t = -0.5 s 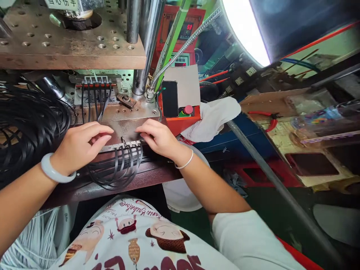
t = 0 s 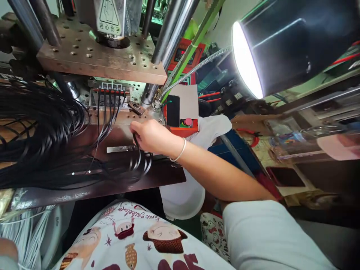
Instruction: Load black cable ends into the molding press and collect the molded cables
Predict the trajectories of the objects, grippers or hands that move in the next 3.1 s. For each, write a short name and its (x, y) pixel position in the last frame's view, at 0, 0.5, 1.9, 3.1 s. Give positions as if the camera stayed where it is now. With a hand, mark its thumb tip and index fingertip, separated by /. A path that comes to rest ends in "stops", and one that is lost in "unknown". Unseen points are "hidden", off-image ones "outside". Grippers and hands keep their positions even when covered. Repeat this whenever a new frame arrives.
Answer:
slotted metal fixture bar: (111, 90) (111, 90) (111, 90) (121, 105)
bunch of black cables: (134, 168) (134, 168) (122, 176) (135, 173)
bunch of black cables: (107, 116) (107, 116) (107, 116) (113, 138)
right hand: (137, 136)/(133, 136) (142, 127)/(143, 126) (125, 149)/(124, 154) (134, 92)/(132, 97)

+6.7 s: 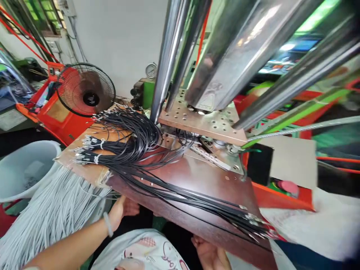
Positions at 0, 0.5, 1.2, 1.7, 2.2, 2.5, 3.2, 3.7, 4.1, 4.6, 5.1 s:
slotted metal fixture bar: (209, 156) (209, 156) (213, 149) (257, 175) (257, 175) (257, 175) (203, 172) (214, 181) (214, 181) (213, 182) (222, 185)
bunch of black cables: (197, 202) (197, 202) (197, 202) (203, 185) (233, 190) (215, 184) (182, 148) (179, 149) (194, 203) (192, 206) (201, 206)

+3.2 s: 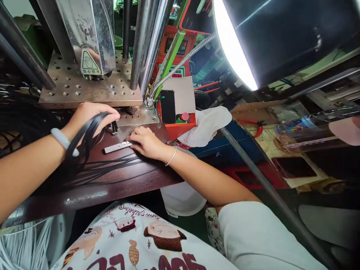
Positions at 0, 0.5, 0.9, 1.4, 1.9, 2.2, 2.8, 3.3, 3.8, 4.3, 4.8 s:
slotted metal fixture bar: (121, 146) (125, 153) (125, 153) (130, 152) (137, 150) (138, 150) (134, 151) (128, 152) (129, 152) (137, 149) (126, 153)
bunch of black cables: (90, 131) (91, 133) (123, 179) (124, 181) (130, 177) (135, 179) (125, 175) (122, 177) (123, 178) (128, 177) (124, 178)
left hand: (117, 115)/(117, 119) (123, 123)/(121, 122) (124, 145)/(127, 147) (122, 149)/(130, 151) (122, 149)/(132, 152) (121, 154)/(131, 154) (110, 151)/(116, 149) (116, 149)/(121, 152) (112, 148)/(122, 151) (118, 160)/(129, 160) (107, 148)/(110, 148)
right hand: (132, 146)/(128, 142) (122, 133)/(125, 137) (138, 146)/(132, 147) (138, 154)/(132, 156) (159, 158)/(150, 157) (166, 169)/(164, 172) (158, 144)/(154, 149) (147, 150)/(138, 152) (150, 155)/(144, 156) (162, 143)/(155, 144) (148, 146)/(143, 150)

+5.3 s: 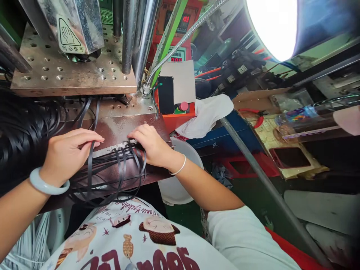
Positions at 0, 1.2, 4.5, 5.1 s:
bunch of black cables: (112, 174) (110, 171) (98, 160) (98, 160)
plastic water bottle: (297, 115) (297, 115) (246, 167) (114, 250)
left hand: (94, 138)/(102, 140) (100, 148)/(107, 147) outside/(227, 237) outside
right hand: (132, 146)/(127, 141) (134, 151)/(121, 145) outside/(335, 153) unknown

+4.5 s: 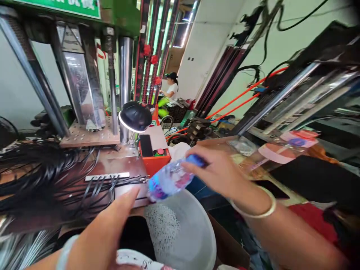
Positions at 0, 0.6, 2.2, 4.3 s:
plastic water bottle: (172, 178) outside outside hidden
blue bottle cap: (197, 161) hidden outside (137, 213)
left hand: (148, 254)/(137, 195) outside/(82, 253) outside unknown
right hand: (183, 161)/(187, 163) outside/(76, 268) outside (138, 209)/(130, 204)

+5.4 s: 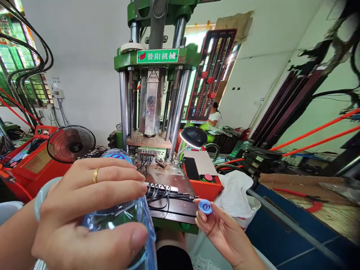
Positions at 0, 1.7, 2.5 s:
plastic water bottle: (119, 219) (128, 248) (127, 244)
blue bottle cap: (205, 207) (193, 228) (154, 214)
left hand: (125, 226)/(148, 192) (133, 262)/(151, 220) (123, 252)/(149, 241)
right hand: (209, 201)/(196, 201) (189, 246)/(180, 214) (158, 227)/(144, 216)

